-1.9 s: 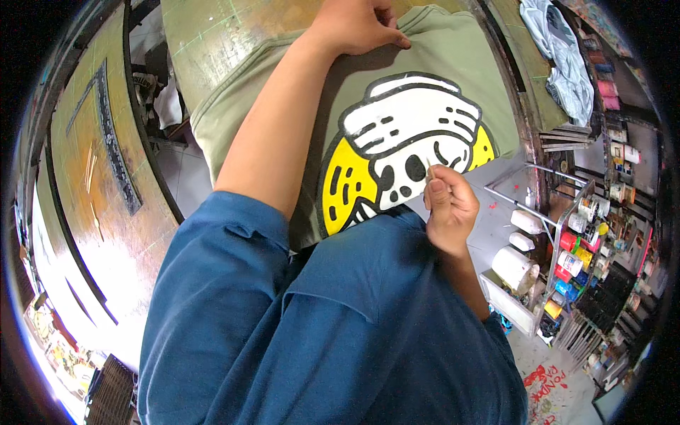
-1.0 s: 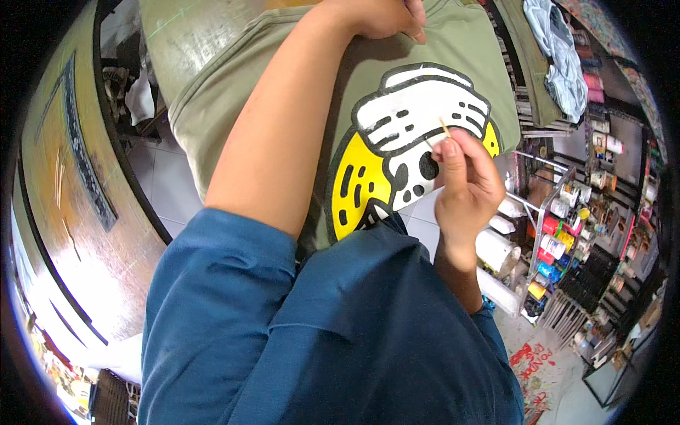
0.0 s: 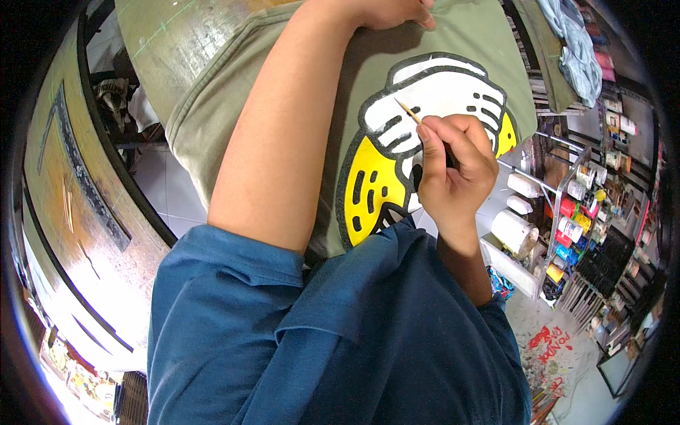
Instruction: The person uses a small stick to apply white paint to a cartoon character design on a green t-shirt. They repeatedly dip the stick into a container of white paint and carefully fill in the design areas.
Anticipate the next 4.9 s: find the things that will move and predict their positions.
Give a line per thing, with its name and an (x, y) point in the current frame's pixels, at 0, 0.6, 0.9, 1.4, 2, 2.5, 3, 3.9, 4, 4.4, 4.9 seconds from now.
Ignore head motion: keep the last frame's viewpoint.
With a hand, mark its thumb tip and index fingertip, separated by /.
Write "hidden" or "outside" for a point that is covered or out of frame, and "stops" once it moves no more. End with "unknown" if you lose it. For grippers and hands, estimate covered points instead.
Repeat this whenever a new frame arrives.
small wooden stick: (410, 114) (408, 111) (438, 109) (405, 114) (403, 114) (400, 115) (397, 118) (391, 126) (390, 126) (387, 132) (423, 133)
right hand: (420, 129)/(423, 117) (417, 128)/(419, 120) (437, 120)/(439, 111) (415, 130)/(416, 124) (413, 128)/(411, 123) (410, 131)/(410, 125) (406, 131)/(407, 125) (401, 136)/(400, 130) (401, 138)/(400, 131) (401, 140)/(396, 135) (426, 146)/(429, 133)

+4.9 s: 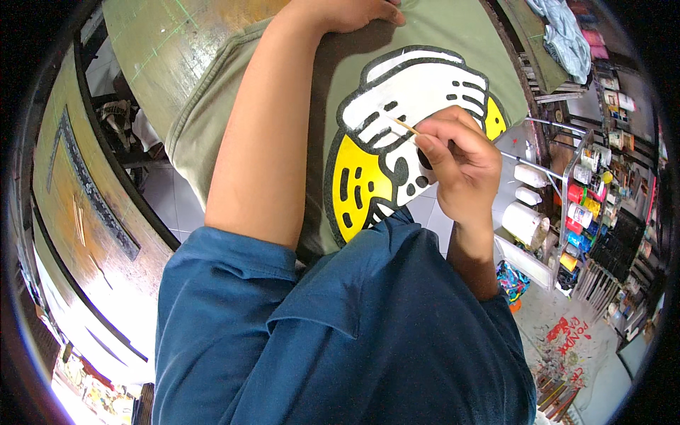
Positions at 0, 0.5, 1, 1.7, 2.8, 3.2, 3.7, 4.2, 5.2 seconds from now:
small wooden stick: (406, 126) (438, 145) (433, 152) (434, 154) (433, 157) (423, 159) stops
right hand: (410, 139)/(412, 126) (439, 155)/(442, 142) (435, 160)/(438, 148) (436, 163)/(440, 154) (437, 165)/(438, 155) (430, 169)/(431, 159) stops

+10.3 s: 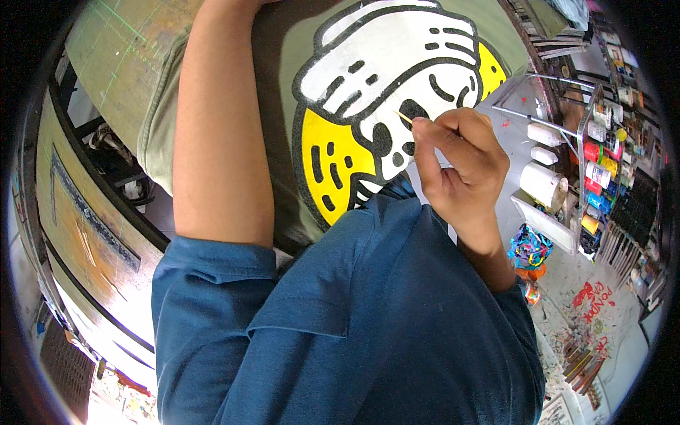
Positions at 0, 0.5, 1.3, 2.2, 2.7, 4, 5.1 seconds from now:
right hand: (418, 135)/(416, 127) (422, 140)/(415, 127) (405, 136)/(412, 120) (403, 134)/(409, 125) (404, 133)/(411, 123) (411, 126)/(416, 118) (405, 134)/(409, 128)

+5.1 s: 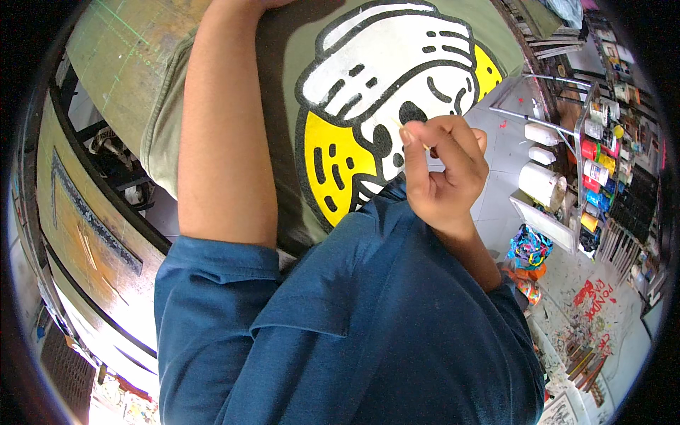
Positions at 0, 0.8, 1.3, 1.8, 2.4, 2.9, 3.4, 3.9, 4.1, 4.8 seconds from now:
small wooden stick: (401, 125) (407, 119) (409, 116) (405, 114) (401, 112) (400, 111) (434, 86) (443, 88) (454, 80) (457, 81)
right hand: (404, 136)/(408, 130) (405, 129)/(411, 123) (411, 125)/(411, 120) (409, 130)/(408, 120) (416, 137)/(403, 114) (407, 141)/(405, 120) (448, 100)/(434, 91) (451, 99)/(444, 93) (455, 92)/(446, 92) (457, 93)/(446, 93)

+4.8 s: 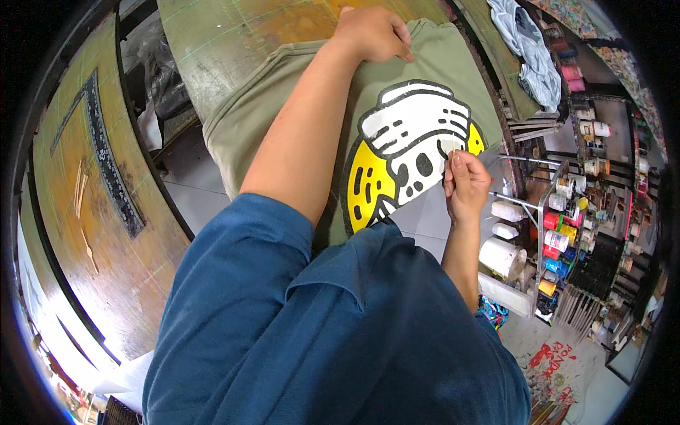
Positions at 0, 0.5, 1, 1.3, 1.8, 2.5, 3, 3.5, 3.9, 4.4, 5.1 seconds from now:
small wooden stick: (454, 147) (453, 148) (434, 146) (396, 151) (399, 152) (398, 147) (400, 127) (476, 123) (403, 120) (387, 139) (413, 145)
right hand: (452, 155)/(444, 155) (452, 157)/(444, 155) (429, 159)/(433, 150) (396, 162)/(403, 153) (397, 162)/(403, 155) (394, 158)/(401, 149) (407, 137)/(410, 131) (466, 135)/(460, 127) (408, 137)/(409, 123) (398, 155)/(394, 145) (405, 163)/(409, 146)

